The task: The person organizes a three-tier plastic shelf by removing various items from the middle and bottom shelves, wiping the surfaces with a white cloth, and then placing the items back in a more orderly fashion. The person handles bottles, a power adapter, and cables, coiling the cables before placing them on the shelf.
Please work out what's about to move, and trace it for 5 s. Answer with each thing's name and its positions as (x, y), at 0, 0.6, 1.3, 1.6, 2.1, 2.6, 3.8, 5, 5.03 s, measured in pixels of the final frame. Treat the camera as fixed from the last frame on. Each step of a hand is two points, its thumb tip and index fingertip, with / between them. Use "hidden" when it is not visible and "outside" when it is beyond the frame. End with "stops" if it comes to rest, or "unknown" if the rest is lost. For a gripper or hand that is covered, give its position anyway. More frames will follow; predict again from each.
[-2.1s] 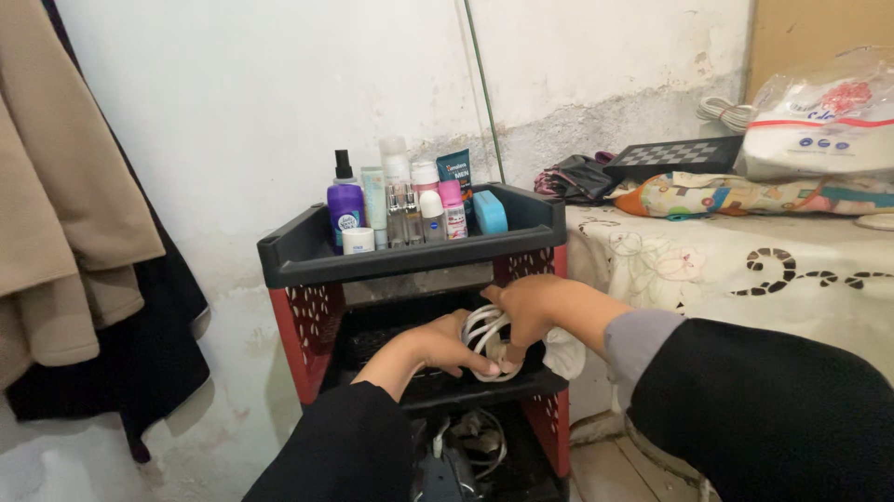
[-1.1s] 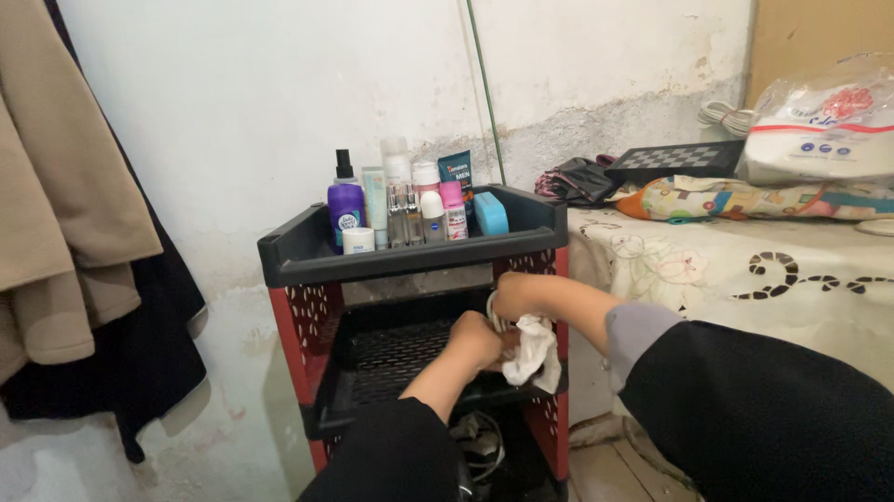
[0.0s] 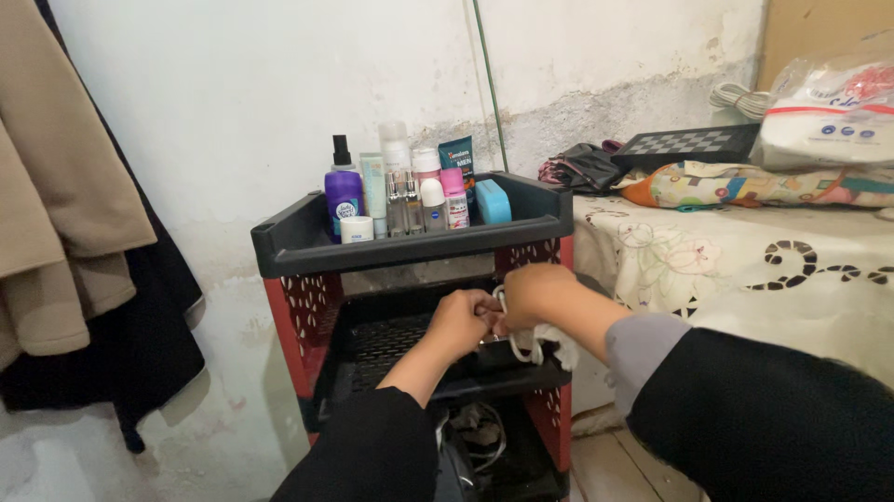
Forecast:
white cloth: (556, 344) (546, 364) (527, 348) (517, 346) (482, 389) (515, 479) (477, 469) stops
grey clothes iron: (454, 471) (454, 471) (454, 471) (454, 471) (454, 471) (454, 471) (433, 460) (411, 448) (410, 449)
white power cord with plug: (482, 434) (482, 434) (482, 434) (482, 434) (482, 434) (482, 434) (436, 416) (426, 414) (425, 413)
left hand: (493, 318)/(496, 311) (487, 352)/(469, 308) (474, 343)/(467, 317) (454, 348)/(455, 336) (429, 357)/(429, 373) (428, 433)/(418, 423) (435, 405)/(435, 413) (415, 403)/(424, 417) (415, 403)/(424, 417)
right hand: (508, 331)/(525, 308) (536, 329)/(527, 321) (483, 326)/(504, 307) (468, 302)/(484, 297) (426, 344)/(449, 350) (461, 448)/(461, 441) (460, 423)/(450, 395) (463, 438)/(463, 409) (462, 436)/(462, 408)

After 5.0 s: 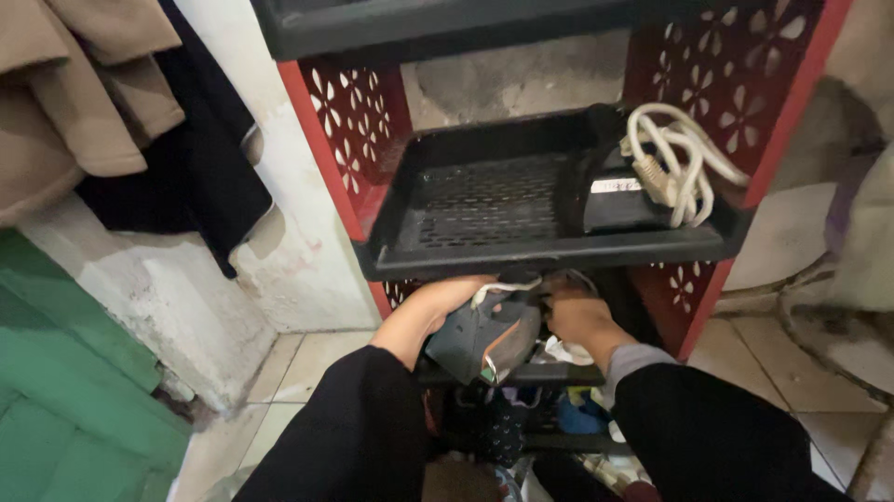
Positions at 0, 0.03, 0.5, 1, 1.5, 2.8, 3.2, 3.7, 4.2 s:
white cloth: (567, 351) (566, 348) (562, 347) (572, 341) (569, 347) (567, 328) (622, 328) (612, 352) (624, 394)
grey clothes iron: (485, 335) (483, 334) (474, 333) (464, 330) (456, 346) (461, 414) (471, 388) (495, 377) outside
white power cord with plug: (508, 287) (507, 286) (505, 290) (500, 287) (493, 293) (502, 277) (563, 295) (567, 290) (573, 289)
left hand: (495, 274)/(505, 292) (495, 274)/(505, 291) (488, 276)/(497, 294) (478, 272)/(486, 282) (471, 281)/(482, 299) (472, 289)/(483, 302) (475, 286)/(472, 293) (481, 284)/(486, 307) (533, 284)/(533, 301)
right hand: (553, 319)/(555, 286) (551, 316)/(554, 285) (548, 314)/(541, 302) (563, 302)/(561, 290) (543, 310)/(543, 289) (564, 262)/(564, 252) (614, 264)/(612, 261) (613, 272)/(601, 276) (595, 292)/(592, 311)

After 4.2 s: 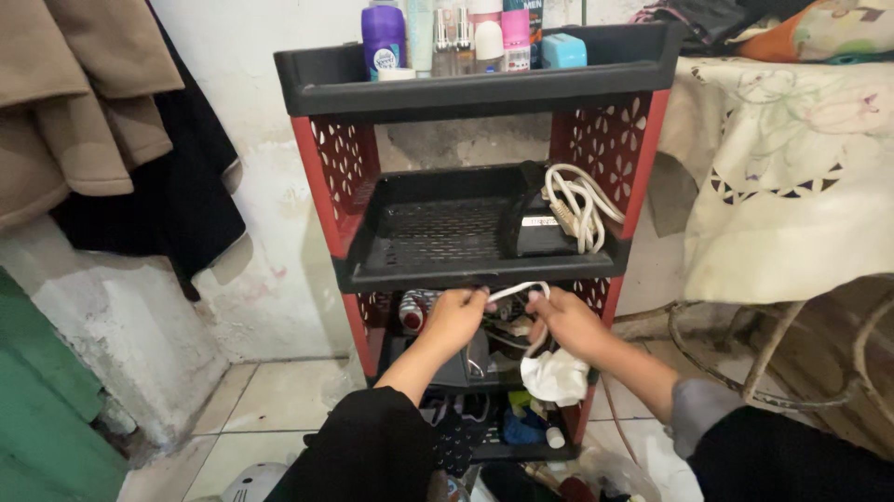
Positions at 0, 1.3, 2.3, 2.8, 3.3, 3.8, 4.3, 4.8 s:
white cloth: (555, 378) (567, 417) (574, 390) (548, 369) (530, 411) (616, 382) (593, 410) (610, 356)
white power cord with plug: (517, 297) (486, 366) (471, 368) (473, 358) (476, 375) (487, 358) (477, 377) (493, 363)
left hand: (487, 290)/(486, 306) (448, 319)/(459, 320) (474, 400)/(458, 364) (461, 331)/(483, 369) (454, 315)/(488, 343) (464, 334)/(479, 340) (465, 330)/(478, 343) (449, 318)/(462, 329)
right hand: (533, 298)/(531, 315) (515, 377)/(502, 362) (524, 349)/(525, 349) (520, 324)/(523, 322) (487, 352)/(476, 342) (552, 349)/(562, 349) (532, 390)/(522, 390) (556, 303)/(558, 322)

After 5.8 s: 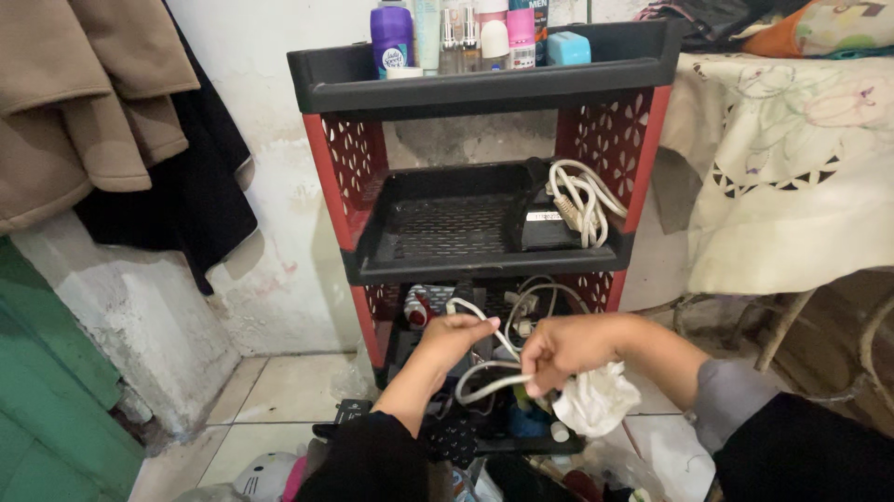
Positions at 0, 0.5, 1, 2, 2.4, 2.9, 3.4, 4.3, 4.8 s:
white cloth: (595, 400) (583, 369) (567, 372) (563, 380) (556, 388) (555, 400) (605, 421) (593, 497) outside
white power cord with plug: (492, 360) (496, 337) (496, 338) (497, 327) (496, 330) (501, 332) (500, 330) (509, 348) (491, 359)
left hand: (495, 322)/(486, 330) (471, 323)/(480, 343) (453, 326)/(468, 336) (439, 286)/(511, 297) (481, 314)/(506, 309) (500, 292)/(514, 300) (483, 287)/(496, 295) (483, 294)/(495, 303) (493, 298)/(505, 310)
right hand: (531, 395)/(534, 396) (523, 326)/(524, 341) (532, 308)/(519, 307) (534, 314)/(515, 317) (532, 322)/(522, 322) (526, 327)/(520, 330) (562, 371)/(538, 372) (516, 462)/(523, 466) (488, 471)/(483, 486)

